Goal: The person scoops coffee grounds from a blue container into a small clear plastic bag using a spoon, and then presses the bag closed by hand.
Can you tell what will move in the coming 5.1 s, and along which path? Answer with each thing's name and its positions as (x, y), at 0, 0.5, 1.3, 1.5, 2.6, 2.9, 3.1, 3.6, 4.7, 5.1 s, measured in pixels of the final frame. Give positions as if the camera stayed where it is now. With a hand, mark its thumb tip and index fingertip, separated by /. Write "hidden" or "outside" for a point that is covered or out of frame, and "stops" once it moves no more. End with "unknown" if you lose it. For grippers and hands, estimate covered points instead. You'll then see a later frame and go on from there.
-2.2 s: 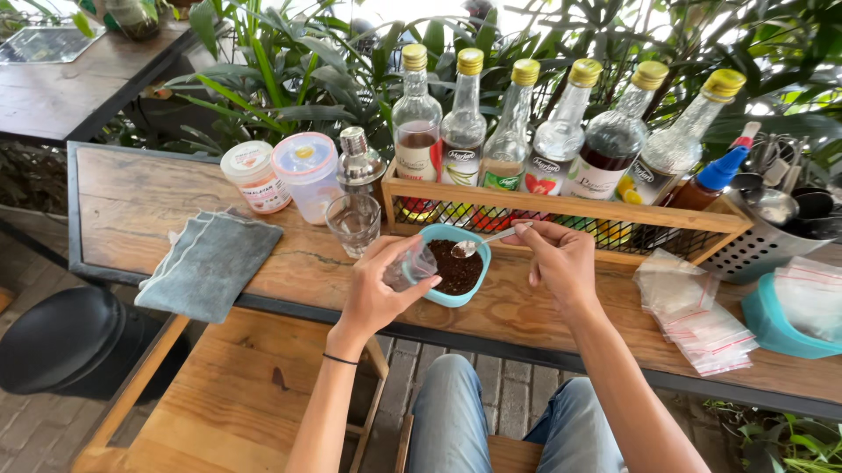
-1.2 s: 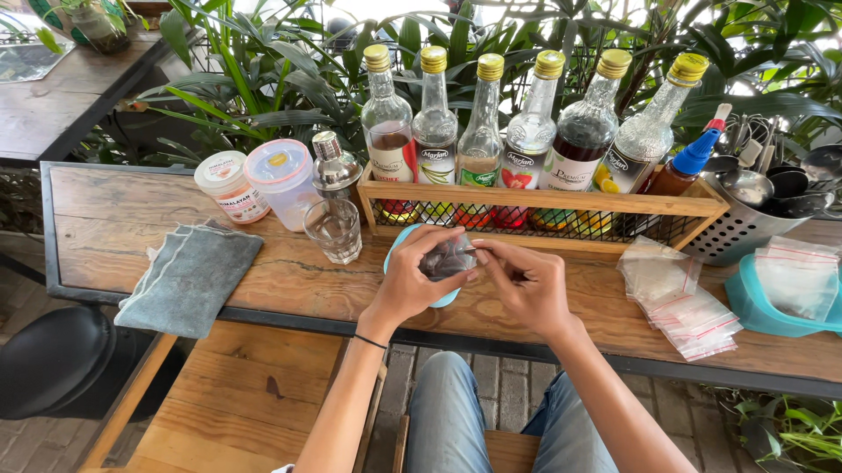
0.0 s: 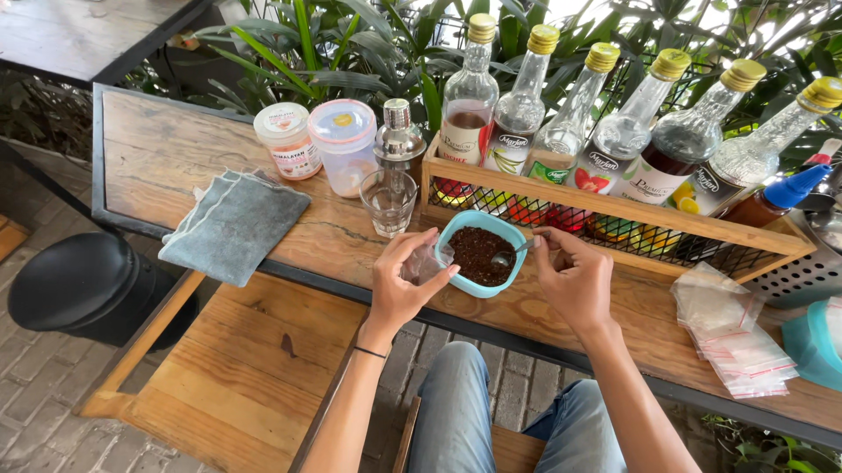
small metal spoon: (517, 251) (515, 251) (563, 231) (569, 233) (543, 223) (511, 237) (494, 244) (477, 247) (558, 235) (550, 247)
small clear zip bag with coffee grounds: (426, 261) (427, 262) (514, 249) (521, 249) (470, 245) (417, 260) (419, 264) (418, 264) (517, 247) (522, 251)
left hand: (457, 266)/(437, 227) (459, 267)/(438, 228) (530, 270)/(536, 216) (537, 273)/(542, 218) (505, 253)/(486, 202) (449, 262)/(425, 228) (451, 267)/(429, 230) (451, 268)/(428, 231) (539, 266)/(542, 212) (539, 267)/(546, 221)
right hand: (541, 241)/(533, 234) (540, 239)/(533, 235) (590, 224)/(585, 216) (589, 229)/(583, 221) (589, 228)/(585, 214) (541, 231)/(539, 223) (519, 237)/(516, 228) (496, 242)/(493, 235) (580, 236)/(574, 224) (567, 253)/(562, 242)

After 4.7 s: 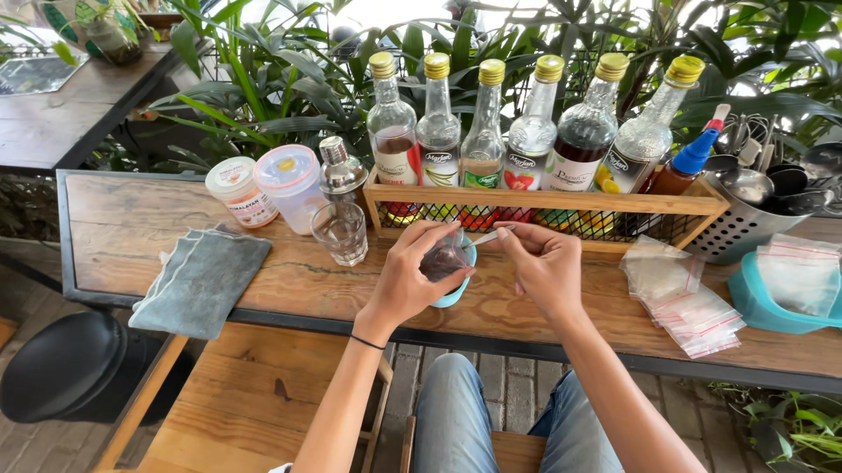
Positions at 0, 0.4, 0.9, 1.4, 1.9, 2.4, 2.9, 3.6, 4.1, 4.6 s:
small metal spoon: (484, 238) (477, 250) (482, 230) (453, 261) (444, 268) (461, 246) (481, 234) (473, 257) (468, 245) (423, 258)
small clear zip bag with coffee grounds: (445, 256) (451, 259) (378, 263) (369, 281) (367, 283) (387, 275) (437, 260) (446, 262) (375, 271) (367, 290)
left hand: (469, 270)/(460, 221) (471, 270)/(467, 227) (407, 261)/(382, 231) (391, 278)/(369, 250) (394, 279)/(370, 252) (417, 279)/(392, 242) (459, 273)/(448, 225) (467, 275)/(459, 230) (412, 269)/(382, 231) (398, 288)/(371, 256)
right hand: (502, 235)/(497, 225) (494, 253)/(487, 244) (517, 225)/(512, 215) (474, 249)/(472, 246) (462, 258)/(458, 253) (487, 234)/(485, 226) (500, 229)/(497, 220) (485, 261)/(479, 250) (505, 240)/(500, 229) (441, 249)/(435, 240)

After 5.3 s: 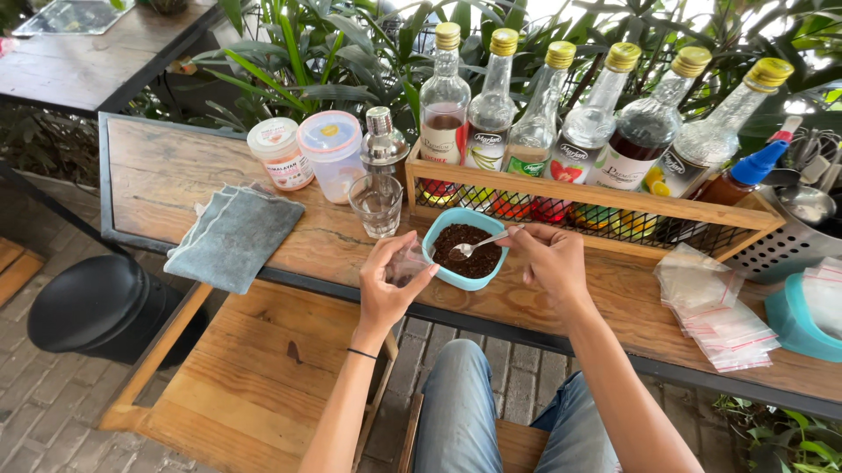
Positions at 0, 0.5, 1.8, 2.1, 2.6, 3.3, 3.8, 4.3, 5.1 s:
small metal spoon: (484, 242) (506, 230) (516, 235) (509, 232) (494, 247) (478, 248) (483, 245) (519, 228) (511, 234)
small clear zip bag with coffee grounds: (407, 264) (443, 255) (459, 247) (404, 255) (383, 256) (409, 257) (418, 254) (467, 243) (470, 244)
left hand: (438, 267)/(414, 233) (469, 266)/(453, 224) (489, 257)/(478, 216) (407, 237)/(407, 216) (354, 232)/(398, 219) (437, 257)/(428, 223) (438, 267)/(434, 228) (481, 262)/(483, 218) (492, 255)/(488, 214)
right hand: (511, 231)/(508, 229) (543, 222)/(537, 217) (555, 242)/(552, 226) (546, 232)/(544, 220) (523, 244)/(523, 238) (498, 243)/(496, 238) (511, 239)/(508, 233) (550, 224)/(544, 217) (541, 244)/(538, 230)

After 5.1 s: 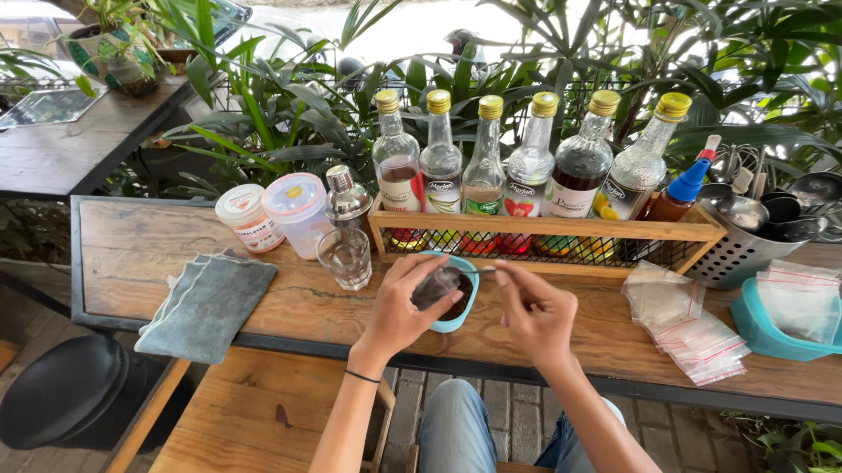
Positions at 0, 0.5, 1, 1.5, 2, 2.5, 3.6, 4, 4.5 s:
small metal spoon: (475, 271) (473, 272) (464, 287) stops
small clear zip bag with coffee grounds: (435, 286) (368, 299) (360, 309) (461, 306) (537, 305) (589, 305) (568, 308) (568, 316) (559, 325)
left hand: (458, 294)/(449, 255) (342, 280)/(369, 259) (326, 283)/(372, 258) (436, 269)/(481, 270) (520, 269)/(561, 269) (578, 299)/(594, 291) (567, 335)/(563, 309) (555, 324)/(560, 315) (545, 307)/(551, 306)
right hand: (501, 278)/(497, 266) (503, 270)/(500, 260) (484, 284)/(482, 277) (490, 331)/(484, 326) (556, 337)/(552, 335) (600, 316)/(590, 314) (571, 342)/(572, 329) (571, 341)/(570, 332) (575, 350)/(571, 346)

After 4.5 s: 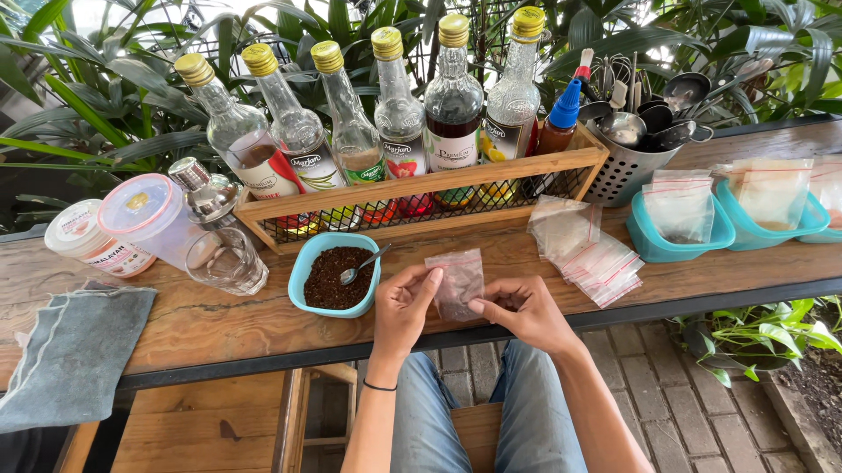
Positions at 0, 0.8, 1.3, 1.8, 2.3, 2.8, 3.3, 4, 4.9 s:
small clear zip bag with coffee grounds: (457, 284) (455, 284) (454, 285) (454, 290) (451, 285) (448, 277) (464, 263) (455, 263) (734, 211)
left hand: (438, 269)/(446, 266) (436, 274)/(444, 270) (439, 273)/(442, 269) (438, 272)/(441, 271) (436, 269)/(440, 265) (429, 267)/(434, 259) (455, 282)/(446, 258) (445, 280)/(445, 274) (730, 263)/(737, 238)
right hand: (477, 305)/(473, 301) (446, 268)/(449, 261) (449, 268)/(446, 262) (453, 268)/(447, 265) (460, 258)/(447, 267) (435, 278)/(436, 266) (461, 253)/(461, 255) (467, 267)/(461, 258) (753, 202)/(730, 215)

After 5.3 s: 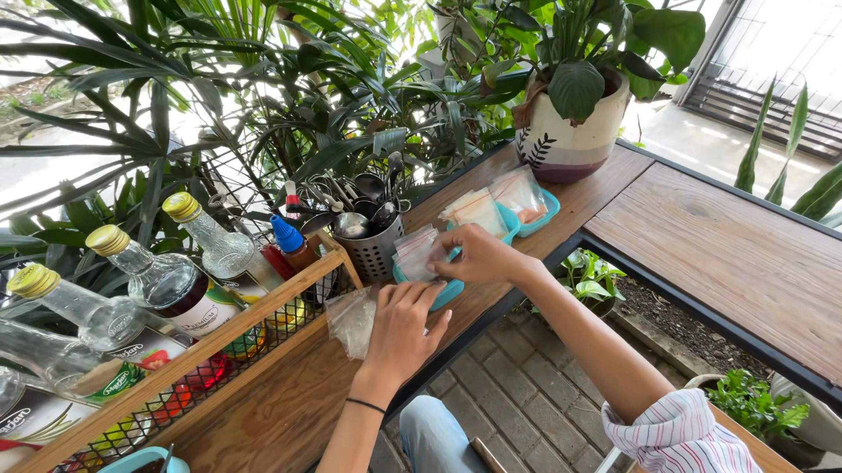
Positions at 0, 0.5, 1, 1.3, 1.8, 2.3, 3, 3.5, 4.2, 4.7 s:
small empty clear zip bag: hidden hidden hidden hidden (351, 321) (340, 333) (208, 461) (207, 469) (241, 460) (230, 467)
left hand: (447, 312)/(443, 287) (425, 316)/(420, 299) (435, 304)/(431, 285) (400, 308)/(410, 293) (360, 345)/(358, 332) (324, 343)/(327, 339) outside/(201, 472) outside (217, 461)/(230, 437) outside/(220, 438)
right hand: (431, 268)/(430, 263) (436, 257)/(434, 249) (437, 256)/(435, 248) (442, 264)/(432, 237) (385, 366)/(376, 348) (377, 362)/(371, 347) (232, 422)/(240, 438) (249, 434)/(251, 435) (251, 430)/(250, 433) (252, 464)/(239, 437)

